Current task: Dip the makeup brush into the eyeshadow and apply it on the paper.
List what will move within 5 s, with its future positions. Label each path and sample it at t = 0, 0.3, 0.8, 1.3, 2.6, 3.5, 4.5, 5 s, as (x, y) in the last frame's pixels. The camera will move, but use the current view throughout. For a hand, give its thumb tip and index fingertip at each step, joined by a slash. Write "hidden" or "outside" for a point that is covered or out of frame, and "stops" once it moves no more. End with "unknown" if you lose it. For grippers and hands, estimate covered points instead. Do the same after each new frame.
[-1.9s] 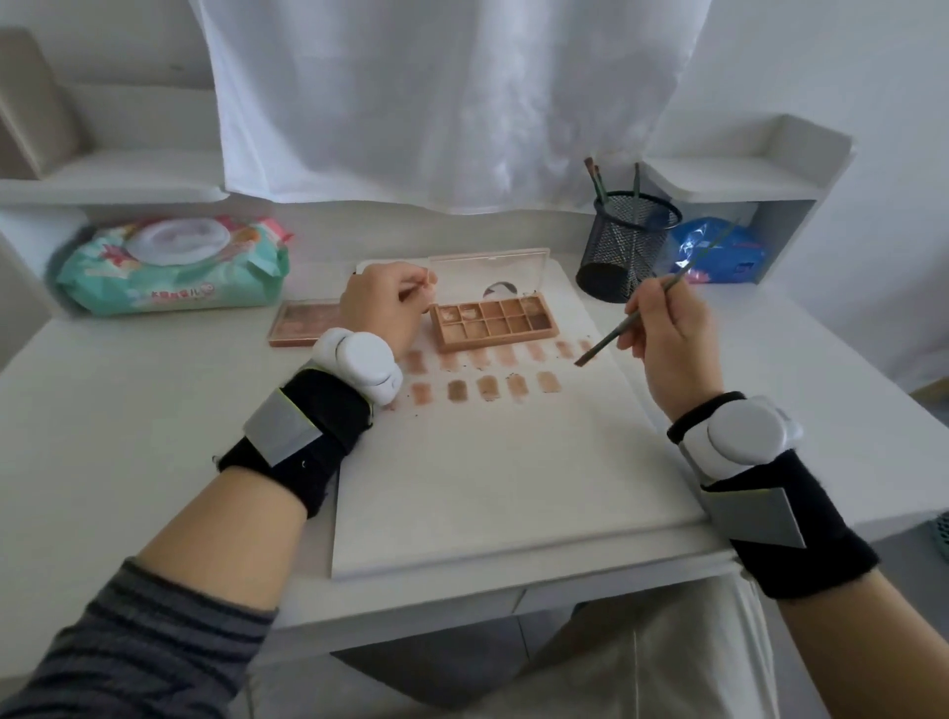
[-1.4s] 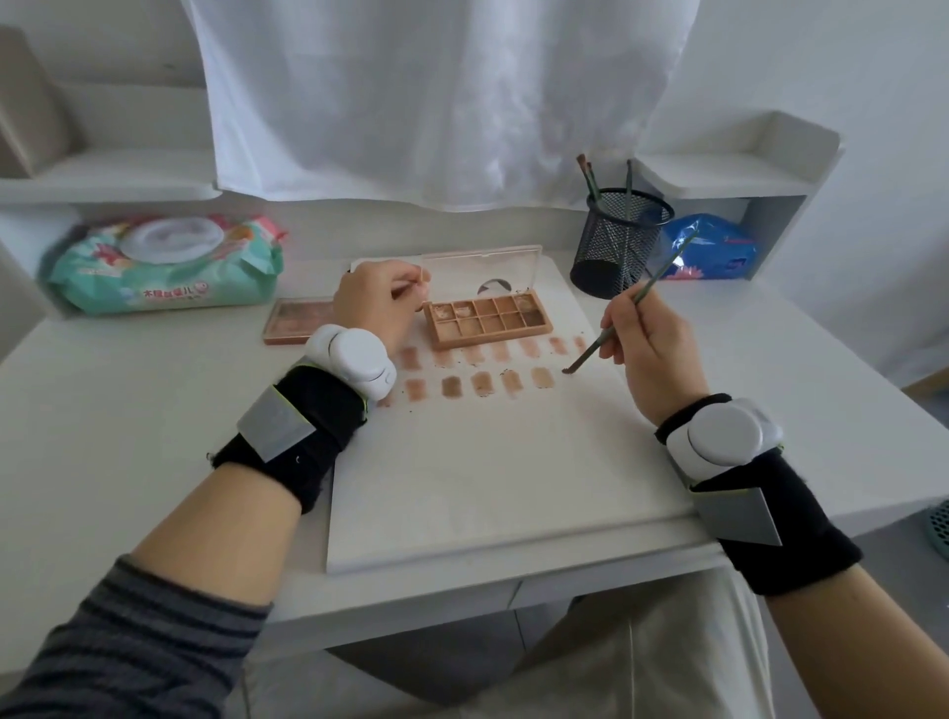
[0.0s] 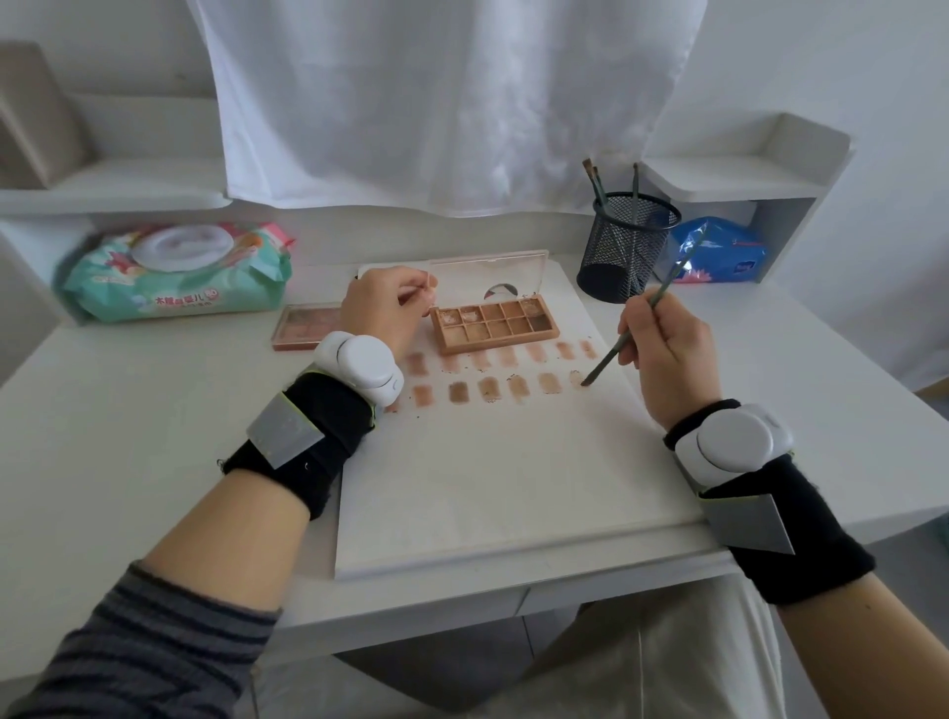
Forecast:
green-handled makeup brush: (639, 319) (644, 311) (647, 312) (642, 312) (657, 276) (612, 282) (624, 290) (698, 310)
left hand: (426, 293)/(436, 289) (427, 293)/(436, 289) (427, 292)/(437, 288) (427, 292)/(437, 288) (428, 287)/(438, 283) (431, 278)/(439, 269) (429, 285)/(438, 278) (428, 289)/(437, 285)
right hand: (632, 295)/(622, 327) (632, 298)/(618, 329) (637, 297)/(621, 327) (632, 295)/(619, 324) (628, 272)/(614, 286) (591, 274)/(579, 280) (619, 269)/(596, 292) (682, 301)/(664, 322)

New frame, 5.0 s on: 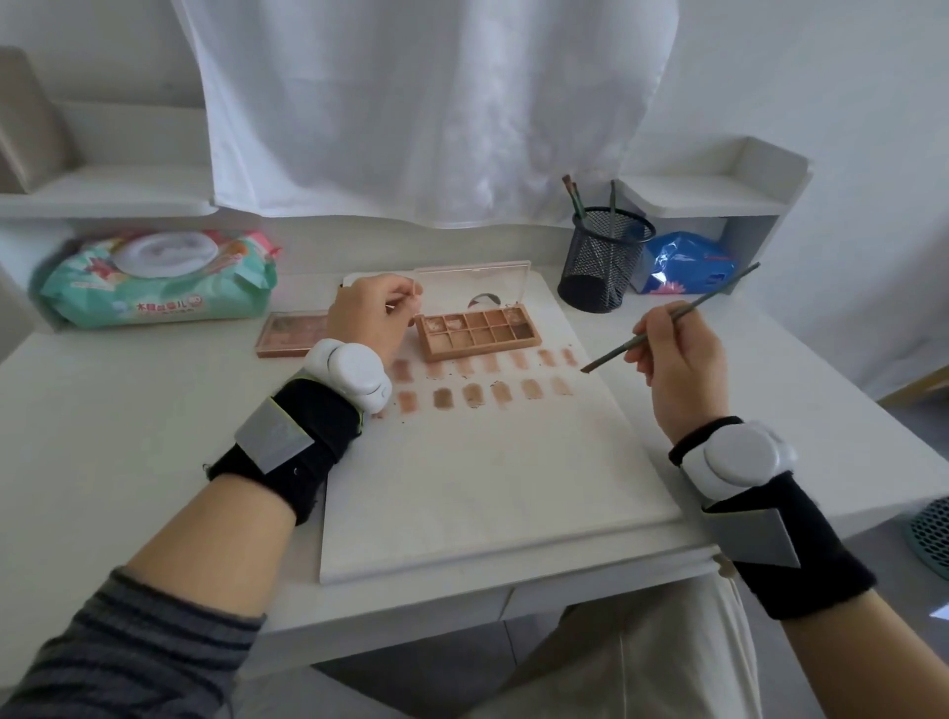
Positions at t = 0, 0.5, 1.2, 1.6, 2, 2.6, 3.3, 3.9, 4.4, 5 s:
green-handled makeup brush: (670, 319) (644, 327) (651, 324) (650, 324) (648, 324) (646, 323) (650, 323) (672, 283) (591, 288) (554, 305)
right hand: (656, 310)/(639, 330) (626, 326)/(617, 349) (634, 318)/(621, 337) (633, 319)/(622, 343) (631, 319)/(618, 344) (630, 321)/(617, 340) (634, 319)/(622, 340) (648, 273)/(632, 283) (569, 280)/(562, 282) (540, 297)/(523, 303)

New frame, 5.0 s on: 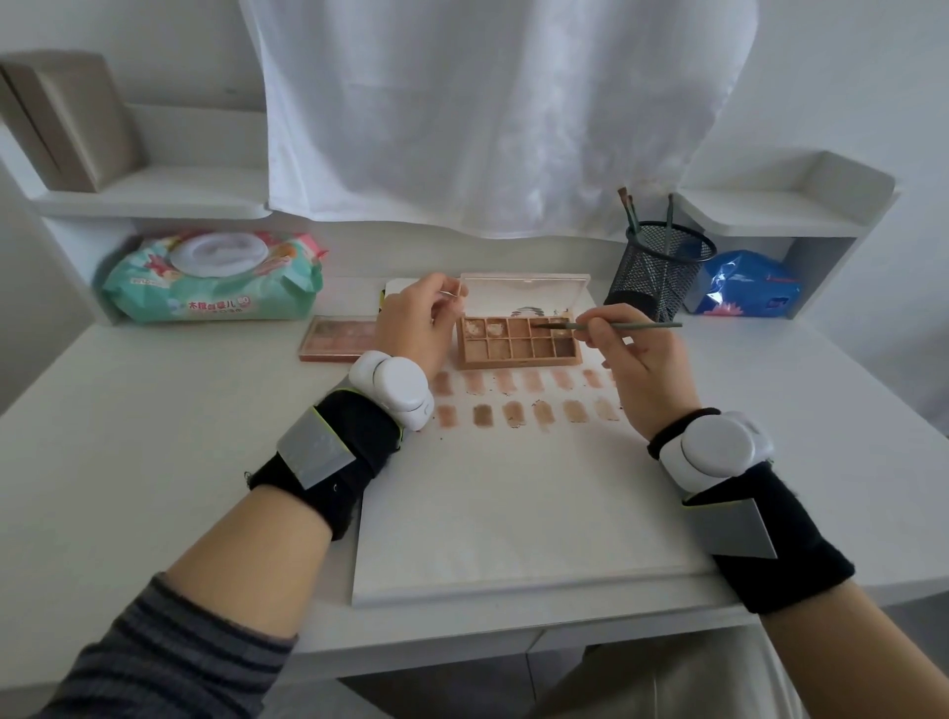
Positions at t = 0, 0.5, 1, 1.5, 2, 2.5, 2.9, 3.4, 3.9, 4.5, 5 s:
green-handled makeup brush: (608, 326) (606, 324) (628, 314) (641, 259) (475, 355) (454, 366) (457, 367) (460, 365) (461, 371) (464, 364) (493, 335)
left hand: (457, 296)/(459, 294) (456, 295)/(461, 294) (456, 297)/(462, 293) (423, 281)/(426, 286) (402, 293)/(406, 289) stops
right hand: (592, 316)/(575, 322) (599, 315)/(580, 327) (610, 304)/(590, 316) (611, 248)/(604, 260) (452, 348)/(442, 380) (429, 363)/(429, 391) (430, 364)/(432, 393) (437, 365)/(434, 394) (441, 369)/(440, 406) (441, 365)/(441, 397) (471, 328)/(459, 356)

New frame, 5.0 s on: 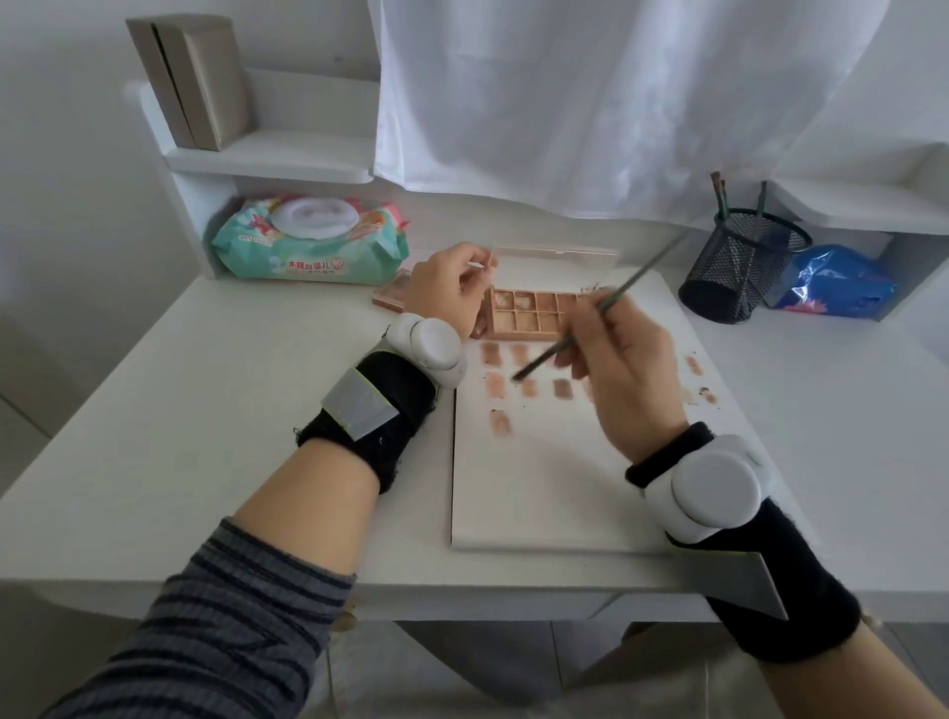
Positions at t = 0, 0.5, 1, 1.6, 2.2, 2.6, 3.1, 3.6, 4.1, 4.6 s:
green-handled makeup brush: (599, 308) (641, 287) (664, 275) (559, 335) (558, 341) (562, 334) (568, 335) (617, 290) (626, 289) (629, 290)
right hand: (576, 300)/(562, 327) (614, 281)/(602, 288) (641, 266)/(625, 281) (534, 337)/(526, 367) (538, 339)/(531, 374) (543, 332)/(534, 365) (553, 320)/(544, 358) (591, 279)/(582, 281) (600, 279)/(586, 290) (603, 280)/(589, 293)

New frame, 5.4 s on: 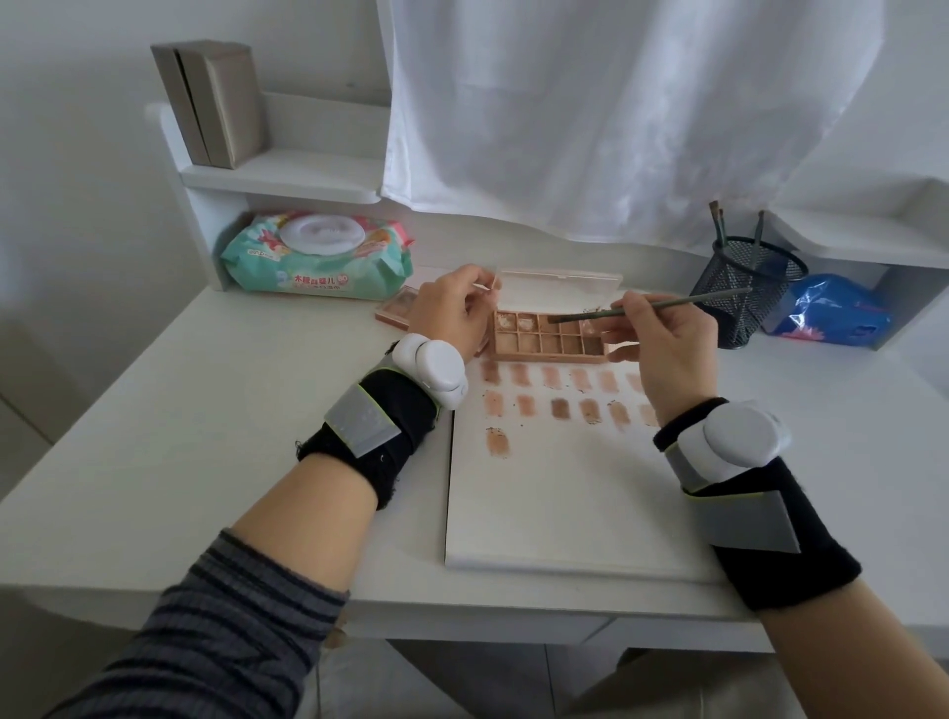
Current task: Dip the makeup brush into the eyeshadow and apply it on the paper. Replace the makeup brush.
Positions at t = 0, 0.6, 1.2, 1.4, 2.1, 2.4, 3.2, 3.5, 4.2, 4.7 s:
green-handled makeup brush: (651, 305) (610, 365) (604, 369) (603, 371) (608, 370) (604, 367) (612, 364) (619, 367) (683, 337) (697, 285)
left hand: (489, 290)/(494, 286) (493, 291)/(492, 290) (490, 290)/(492, 287) (490, 289)/(493, 287) (489, 289)/(490, 286) (491, 287)/(490, 286) (491, 287)/(492, 288) (490, 290)/(491, 291) (501, 295)/(508, 288) (554, 288)/(541, 249)
right hand: (627, 292)/(610, 309) (590, 358)/(574, 387) (581, 364)/(569, 393) (580, 369)/(570, 399) (583, 365)/(575, 400) (578, 365)/(566, 392) (588, 361)/(574, 393) (592, 360)/(586, 397) (644, 327)/(635, 324) (698, 280)/(686, 244)

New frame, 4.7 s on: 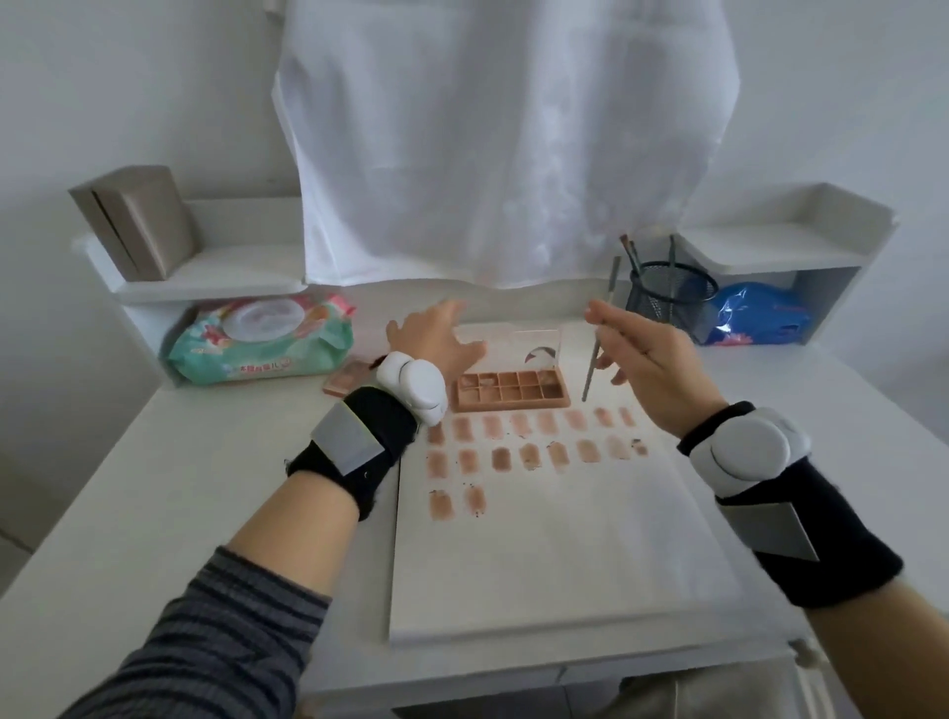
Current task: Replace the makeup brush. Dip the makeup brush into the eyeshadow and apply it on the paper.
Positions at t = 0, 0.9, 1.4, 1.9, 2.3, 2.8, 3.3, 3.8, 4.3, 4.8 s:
green-handled makeup brush: (601, 329) (672, 263) (661, 283) stops
green-handled makeup brush: hidden (645, 284) (650, 275) (652, 265) (650, 258) (606, 207) (534, 283) (531, 324) (537, 319) (526, 331)
left hand: (484, 339)/(470, 302) (653, 271)/(629, 270) (650, 254)/(636, 269) (650, 246)/(640, 237) (649, 227)/(639, 221) (590, 171)/(575, 169) (484, 300)/(478, 293) (459, 357)/(461, 351) (451, 335)/(458, 336) (453, 338)/(451, 339)
right hand: (601, 324)/(589, 289) (674, 270)/(654, 271) (654, 275)/(649, 270) (648, 263)/(648, 261) (657, 257)/(657, 256) (593, 221)/(586, 244) (527, 278)/(525, 283) (521, 324)/(513, 328) (520, 313)/(519, 320) (505, 330)/(500, 340)

